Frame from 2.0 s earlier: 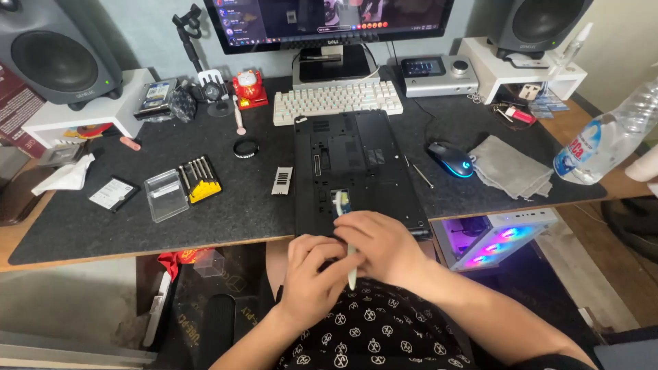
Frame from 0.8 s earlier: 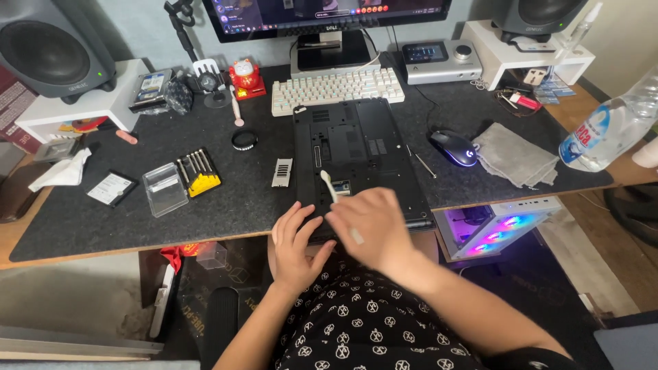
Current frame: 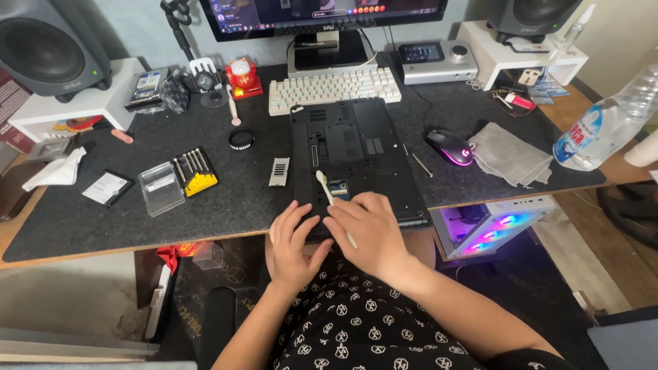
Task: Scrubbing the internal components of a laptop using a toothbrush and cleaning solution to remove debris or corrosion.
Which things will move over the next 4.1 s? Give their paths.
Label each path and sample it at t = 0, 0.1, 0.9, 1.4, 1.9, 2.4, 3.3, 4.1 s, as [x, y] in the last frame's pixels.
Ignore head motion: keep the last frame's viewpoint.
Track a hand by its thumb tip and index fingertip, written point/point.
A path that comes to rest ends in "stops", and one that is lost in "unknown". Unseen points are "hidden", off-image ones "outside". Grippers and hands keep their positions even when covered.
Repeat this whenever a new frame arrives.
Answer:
white toothbrush: [335, 208] [340, 204] [334, 202] [371, 180] [375, 184] [335, 205] [343, 208] [364, 184]
right hand: [334, 216]/[332, 213] [338, 213]/[335, 212] [332, 212]/[327, 213] [367, 187]/[365, 188] [369, 192]/[368, 192] [332, 217]/[331, 224] [341, 215]/[336, 213] [359, 191]/[358, 193]

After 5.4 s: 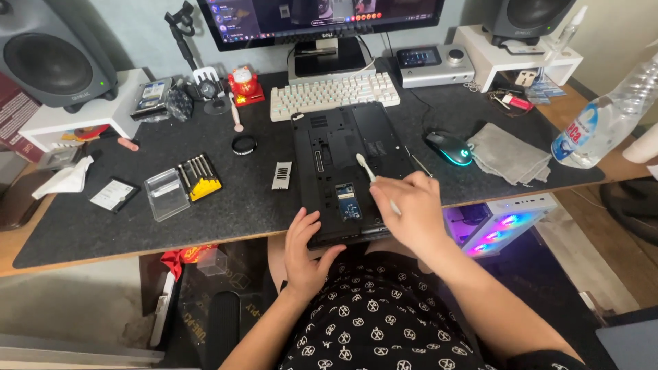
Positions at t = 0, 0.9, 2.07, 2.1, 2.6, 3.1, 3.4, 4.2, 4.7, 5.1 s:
white toothbrush: [377, 184] [357, 202] [344, 211] [340, 216] [368, 189] [346, 220] [349, 221] [377, 188] [350, 223] [359, 210]
right hand: [373, 191]/[371, 192] [357, 210]/[350, 207] [343, 223]/[344, 213] [336, 231]/[336, 221] [366, 203]/[365, 194] [348, 237]/[342, 228] [348, 238]/[343, 227] [376, 202]/[373, 193] [351, 238]/[343, 229] [363, 221]/[353, 214]

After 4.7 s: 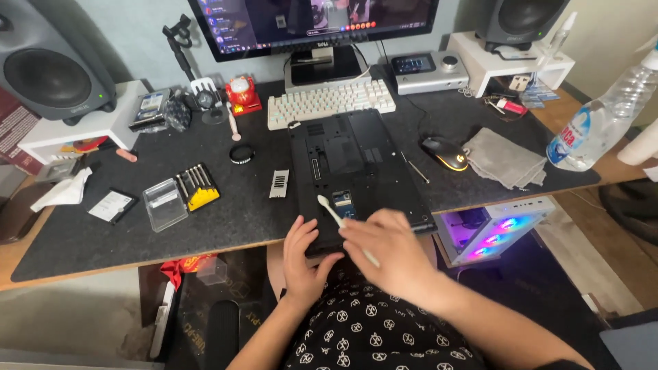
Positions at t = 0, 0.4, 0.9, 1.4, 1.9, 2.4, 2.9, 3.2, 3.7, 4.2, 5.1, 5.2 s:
white toothbrush: [347, 229] [355, 217] [352, 206] [406, 190] [406, 195] [396, 216] [390, 233] [381, 226] [391, 218] [408, 189] [453, 196] [431, 201]
right hand: [348, 245]/[340, 236] [359, 227]/[350, 220] [357, 221]/[351, 212] [410, 202]/[399, 197] [412, 208]/[400, 201] [400, 228]/[389, 223] [385, 245]/[380, 238] [385, 234]/[373, 232] [391, 226]/[384, 225] [408, 193]/[402, 194] [455, 198]/[444, 197] [435, 204]/[424, 204]

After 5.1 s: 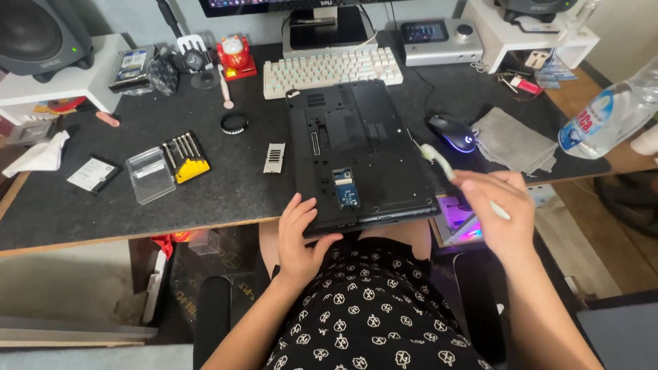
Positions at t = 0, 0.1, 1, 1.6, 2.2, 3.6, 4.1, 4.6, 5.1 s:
white toothbrush: [462, 182] [438, 187] [450, 208] [424, 198] [454, 211] [450, 193] [429, 196] [457, 206] [425, 191]
right hand: [464, 184]/[452, 183] [442, 190]/[430, 189] [459, 217]/[441, 210] [428, 205]/[413, 202] [459, 214]/[443, 216] [454, 200]/[447, 194] [434, 203]/[423, 199] [467, 213]/[452, 209] [428, 200]/[421, 197]

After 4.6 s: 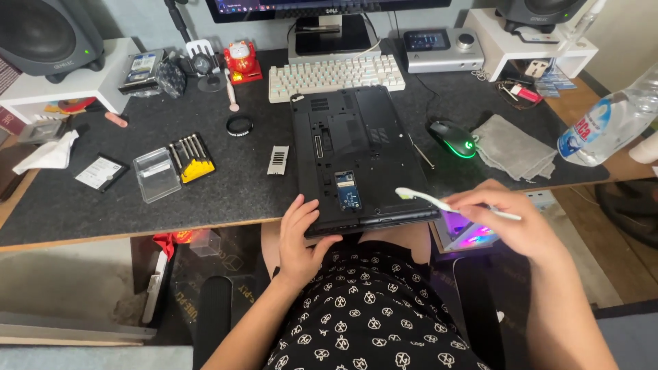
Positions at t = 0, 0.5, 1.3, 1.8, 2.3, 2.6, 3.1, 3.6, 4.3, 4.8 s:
white toothbrush: [456, 206] [425, 191] [433, 194] [453, 197] [417, 191] [418, 181] [444, 181] [421, 176] [424, 179] [439, 180]
right hand: [466, 212]/[452, 208] [428, 200]/[421, 197] [436, 201]/[427, 185] [457, 202]/[445, 188] [420, 199]/[413, 195] [421, 185]/[416, 182] [448, 186]/[443, 182] [425, 183]/[420, 178] [425, 187]/[421, 183] [444, 188]/[439, 184]

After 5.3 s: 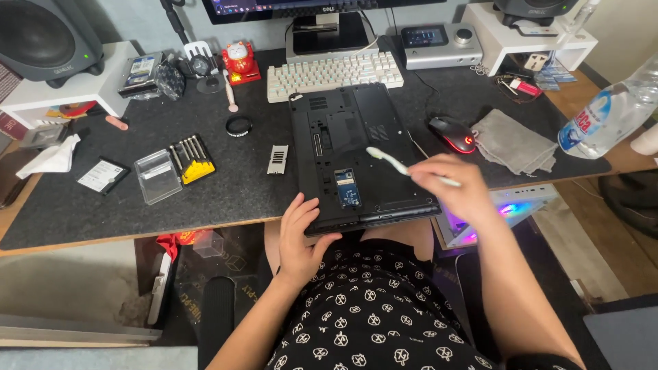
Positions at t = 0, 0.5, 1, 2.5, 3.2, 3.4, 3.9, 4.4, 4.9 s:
white toothbrush: [411, 170] [438, 175] [405, 177] [397, 201] [391, 206] [394, 219] [400, 230] [395, 228] [389, 221]
left hand: [340, 233]/[317, 210] [339, 232]/[316, 209] [340, 233]/[317, 210] [405, 232]/[412, 206] [410, 235]/[411, 221] [413, 249]/[415, 238] [429, 262]/[408, 256] [423, 263]/[406, 251] [418, 255]/[397, 244]
right hand: [415, 178]/[411, 175] [443, 181]/[437, 177] [409, 187]/[403, 183] [386, 250]/[410, 159] [430, 141]/[439, 123] [427, 141]/[436, 125] [431, 137]/[433, 122] [432, 139]/[440, 115] [432, 139]/[435, 120]

